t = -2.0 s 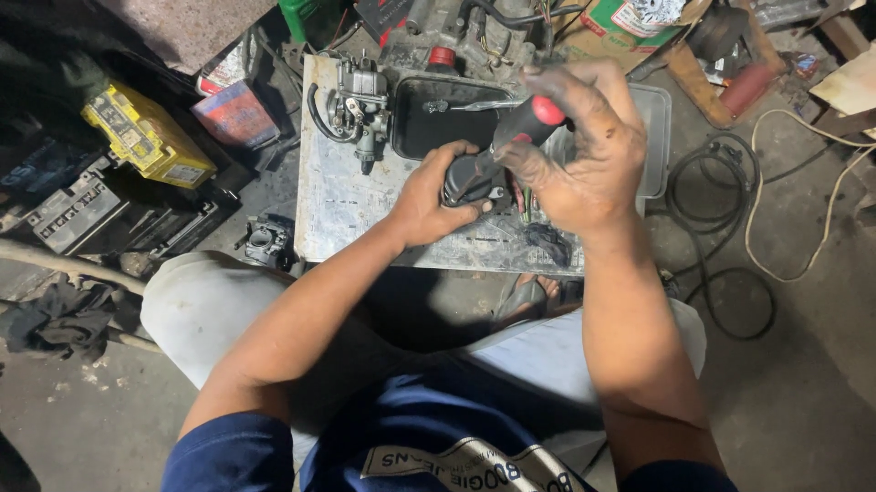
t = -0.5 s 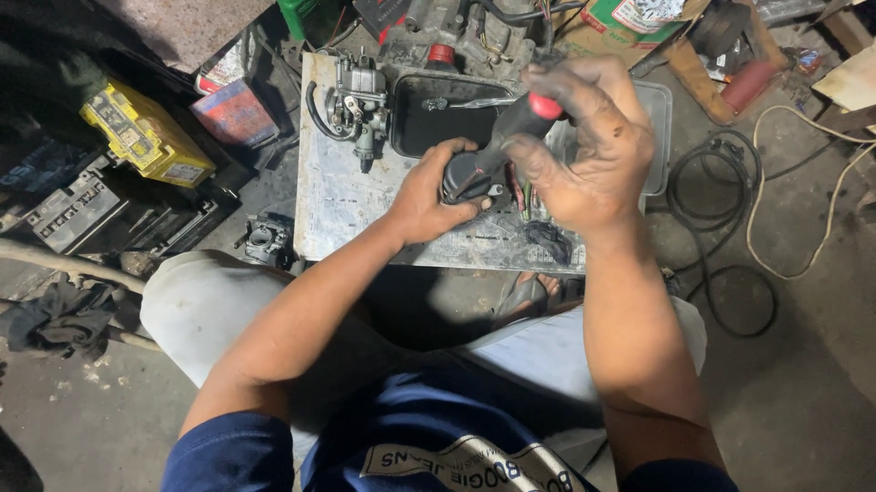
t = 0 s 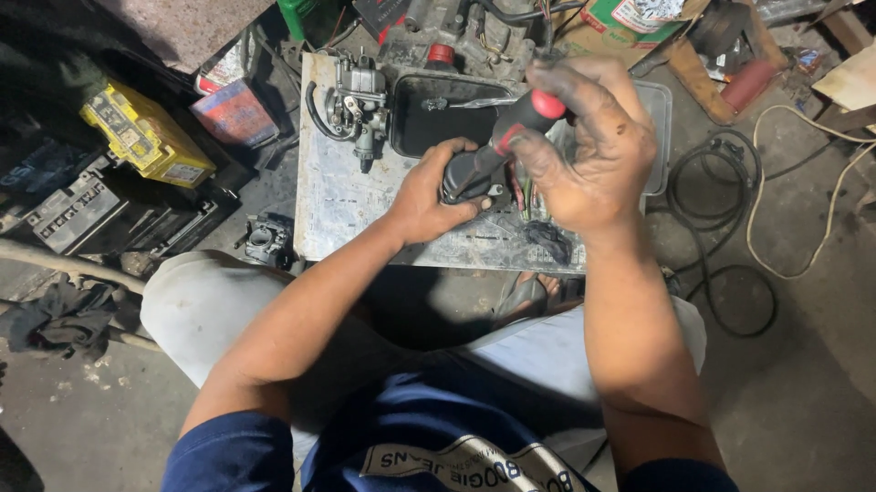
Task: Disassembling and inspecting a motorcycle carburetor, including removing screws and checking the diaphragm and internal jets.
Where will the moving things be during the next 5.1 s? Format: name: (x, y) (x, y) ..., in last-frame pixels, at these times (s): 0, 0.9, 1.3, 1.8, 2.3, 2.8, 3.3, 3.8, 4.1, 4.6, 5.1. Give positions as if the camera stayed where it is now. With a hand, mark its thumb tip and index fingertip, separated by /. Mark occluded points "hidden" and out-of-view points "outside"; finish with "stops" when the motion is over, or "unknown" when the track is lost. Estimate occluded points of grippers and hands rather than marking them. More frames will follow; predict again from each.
red and black screwdriver: (517, 127) (513, 132) (513, 132) (513, 131) (509, 135) (508, 134) (508, 136) (512, 128) (512, 126) (497, 139) (531, 119)
metal carburetor body: (480, 189) (481, 189) (481, 190) (480, 189) (478, 189) (476, 190) (475, 190) (476, 190) (474, 190) (456, 192) (474, 191)
right hand: (510, 138)/(533, 77) (492, 162)/(528, 84) (512, 151)/(528, 81) (488, 156)/(525, 77) (483, 162)/(518, 82) (485, 167)/(516, 83) (491, 164)/(520, 81) (491, 159)/(538, 56) (488, 154)/(511, 78) (457, 176)/(454, 148) (486, 156)/(491, 126)

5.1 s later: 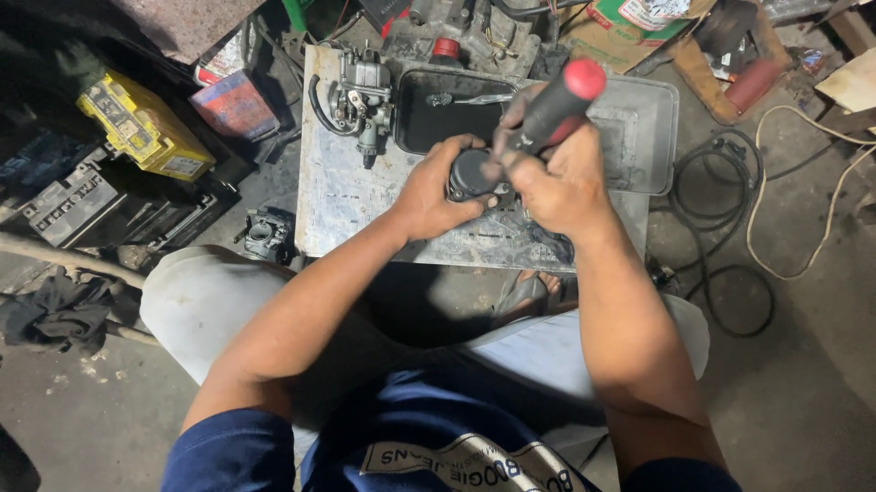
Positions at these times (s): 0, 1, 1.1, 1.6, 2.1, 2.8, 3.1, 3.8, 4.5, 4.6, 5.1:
red and black screwdriver: (543, 119) (462, 210) (463, 209) (463, 207) (498, 139) (587, 130) (590, 130) (570, 140) (537, 124) (539, 125) (534, 139)
right hand: (496, 155)/(502, 125) (501, 210)/(467, 198) (496, 213)/(472, 201) (495, 215)/(476, 195) (484, 172)/(491, 137) (565, 138)/(547, 143) (571, 137)/(551, 141) (538, 147)/(523, 149) (497, 166)/(613, 66) (502, 161)/(590, 76) (541, 161)/(597, 84)

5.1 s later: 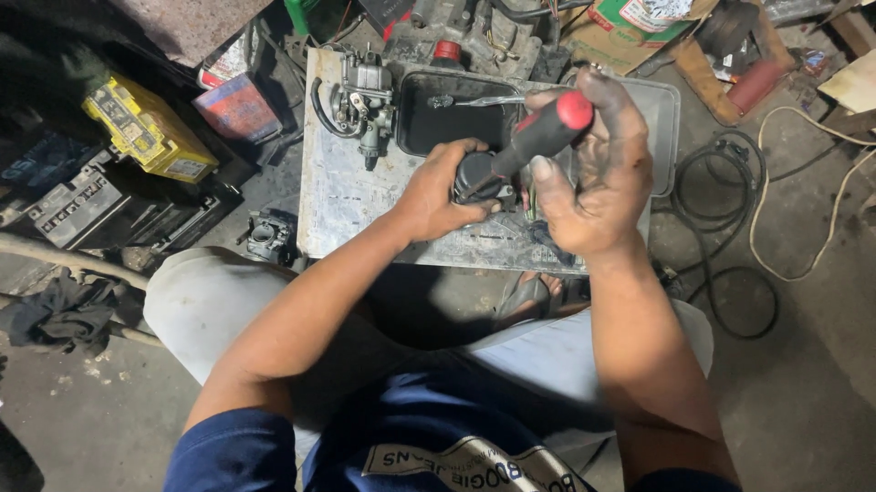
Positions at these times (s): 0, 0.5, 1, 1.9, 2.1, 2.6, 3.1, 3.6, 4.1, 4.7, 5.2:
red and black screwdriver: (532, 139) (535, 137) (538, 139) (543, 139) (545, 132) (541, 128) (535, 134) (540, 135) (547, 126) (547, 123) (555, 134)
right hand: (540, 161)/(596, 83) (550, 153)/(585, 88) (527, 170)/(583, 86) (528, 163)/(584, 79) (537, 145)/(601, 68) (524, 159)/(592, 72) (542, 162)/(587, 81) (552, 151)/(596, 68) (523, 161)/(576, 57) (548, 153)/(595, 52) (498, 169)/(503, 136)

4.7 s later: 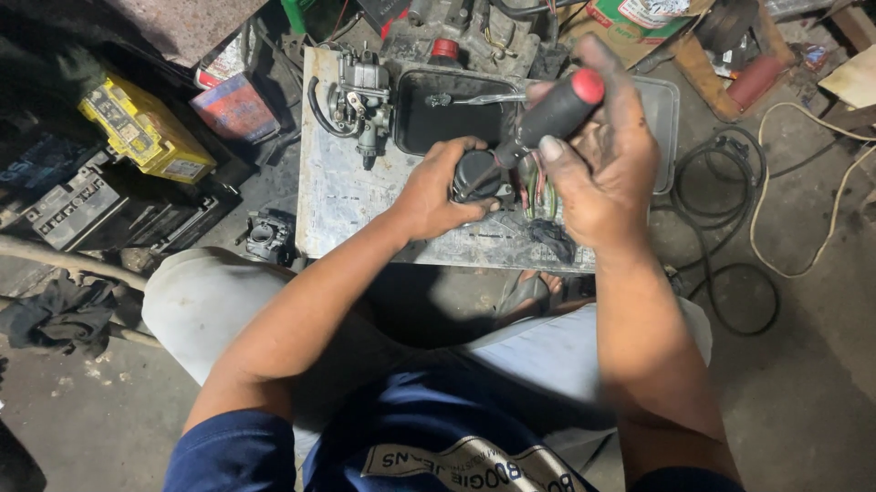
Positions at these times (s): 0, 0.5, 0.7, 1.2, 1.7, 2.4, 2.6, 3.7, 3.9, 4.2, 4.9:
red and black screwdriver: (546, 120) (554, 131) (558, 147) (576, 131) (593, 117) (469, 205) (458, 204) (539, 168) (549, 163) (549, 165) (517, 162)
round black carburetor cap: (476, 171) (473, 172) (473, 171) (474, 171) (476, 170) (474, 164) (475, 165) (482, 170) (483, 171) (486, 178) (496, 176)
right hand: (547, 150)/(593, 49) (496, 167)/(502, 134) (511, 175)/(529, 112) (527, 156)/(550, 110) (554, 159)/(562, 109) (493, 213)/(470, 192) (482, 218)/(475, 191) (527, 192)/(531, 193) (534, 181)/(538, 189) (513, 176)/(519, 161) (486, 203)/(507, 163)

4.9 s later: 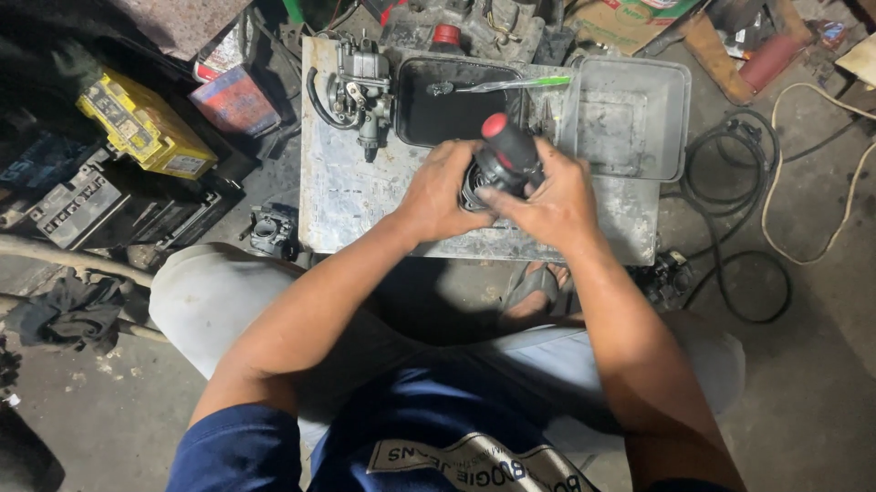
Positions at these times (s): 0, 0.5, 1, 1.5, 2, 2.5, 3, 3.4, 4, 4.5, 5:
red and black screwdriver: (516, 153) (550, 135) (550, 131) (553, 127) (595, 104) (644, 93) (630, 110) (610, 117) (518, 140) (619, 110) (632, 109)
round black carburetor cap: (495, 168) (513, 150) (512, 151) (511, 146) (543, 125) (596, 105) (599, 131) (589, 139) stops
metal carburetor body: (478, 191) (483, 186) (483, 184) (482, 181) (483, 178) (480, 176) stops
metal coil spring: hidden (482, 180) (471, 178) (470, 177) (480, 167) (481, 165) (482, 169) (481, 168) (485, 167) (551, 146) (603, 130)
left hand: (497, 216)/(484, 149) (501, 210)/(485, 159) (489, 189)/(478, 167) (488, 186)/(476, 167) (487, 185)/(475, 166) (488, 185)/(476, 167) (492, 187)/(478, 168) (490, 185)/(478, 167) (491, 183)/(478, 163) (489, 184)/(477, 154) (489, 185)/(477, 154)
right hand: (485, 196)/(506, 154) (507, 159)/(529, 145) (507, 154)/(528, 155) (521, 152)/(533, 144) (571, 122)/(570, 137) (614, 102)/(617, 113) (617, 139)/(634, 141) (603, 143)/(620, 143) (492, 183)/(510, 160) (579, 126)/(599, 122) (603, 142)/(640, 131)

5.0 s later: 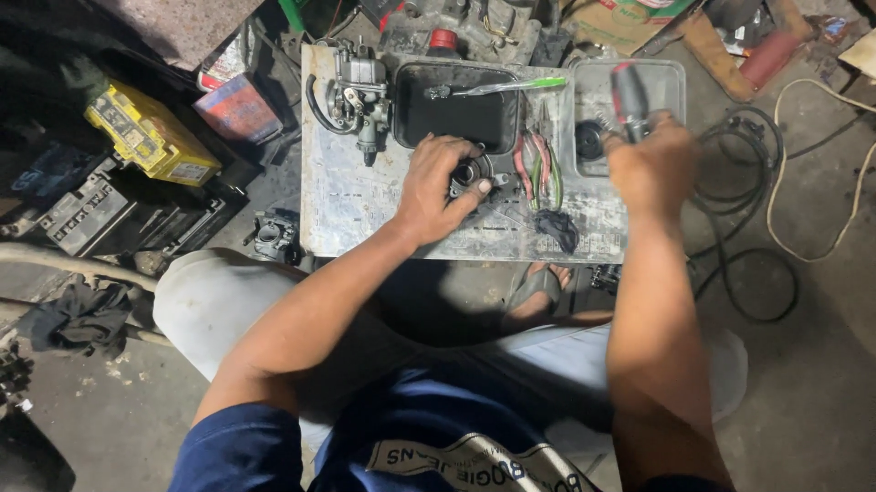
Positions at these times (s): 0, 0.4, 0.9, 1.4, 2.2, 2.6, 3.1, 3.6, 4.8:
red and black screwdriver: (632, 107) (596, 123) (579, 125) (579, 124) (596, 93) (505, 162) (479, 209) (512, 157) (527, 136)
metal carburetor body: (474, 175) (472, 174) (473, 175) (472, 174) (479, 185) stops
left hand: (489, 185)/(476, 155) (490, 185)/(476, 155) (491, 185)/(478, 155) (490, 184)/(475, 154) (490, 218)/(469, 140) (486, 224)/(472, 150) (493, 231)/(482, 151) (489, 228)/(477, 150) (489, 222)/(475, 149)
right hand: (604, 141)/(641, 129) (586, 148)/(603, 142) (571, 150)/(590, 138) (574, 148)/(588, 141) (568, 113)/(570, 125) (489, 195)/(502, 194) (488, 233)/(479, 198) (510, 186)/(510, 152) (519, 171)/(541, 152)

